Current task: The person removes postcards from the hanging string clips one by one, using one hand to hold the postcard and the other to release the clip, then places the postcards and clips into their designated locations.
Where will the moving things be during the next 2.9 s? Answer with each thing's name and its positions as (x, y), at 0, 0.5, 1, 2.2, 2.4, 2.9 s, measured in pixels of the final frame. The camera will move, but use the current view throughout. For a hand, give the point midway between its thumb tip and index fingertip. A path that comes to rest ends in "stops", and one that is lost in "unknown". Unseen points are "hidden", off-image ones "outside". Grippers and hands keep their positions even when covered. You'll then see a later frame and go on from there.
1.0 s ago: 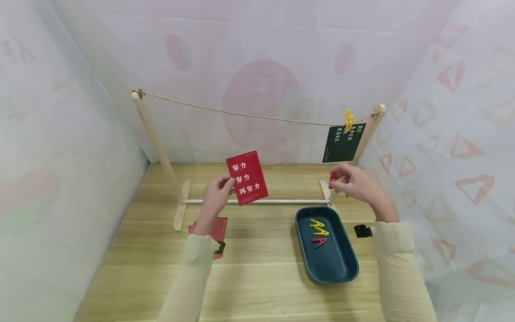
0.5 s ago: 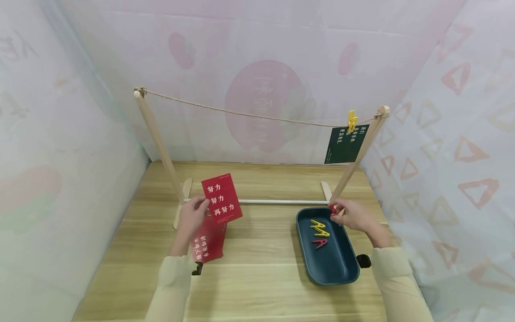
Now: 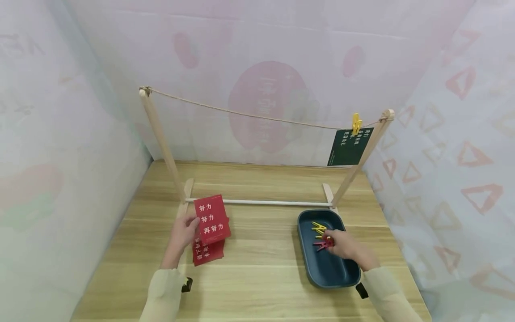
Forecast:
red postcard with white lettering: (212, 219) (208, 236) stops
red clothespin: (329, 241) (325, 252) stops
left hand: (193, 216) (190, 232) (189, 237) (192, 208) (204, 198) (238, 181)
right hand: (317, 243) (316, 254) (314, 254) (323, 214) (331, 194) (352, 153)

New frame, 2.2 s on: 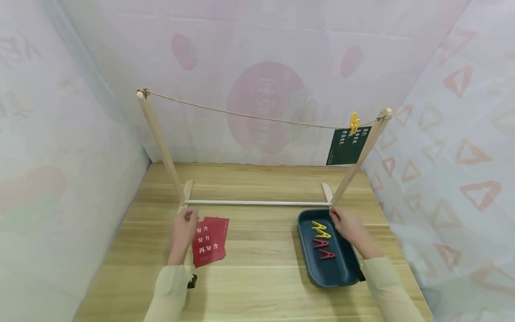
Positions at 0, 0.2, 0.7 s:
left hand: (191, 209) (203, 199) (236, 181)
right hand: (323, 214) (330, 193) (350, 152)

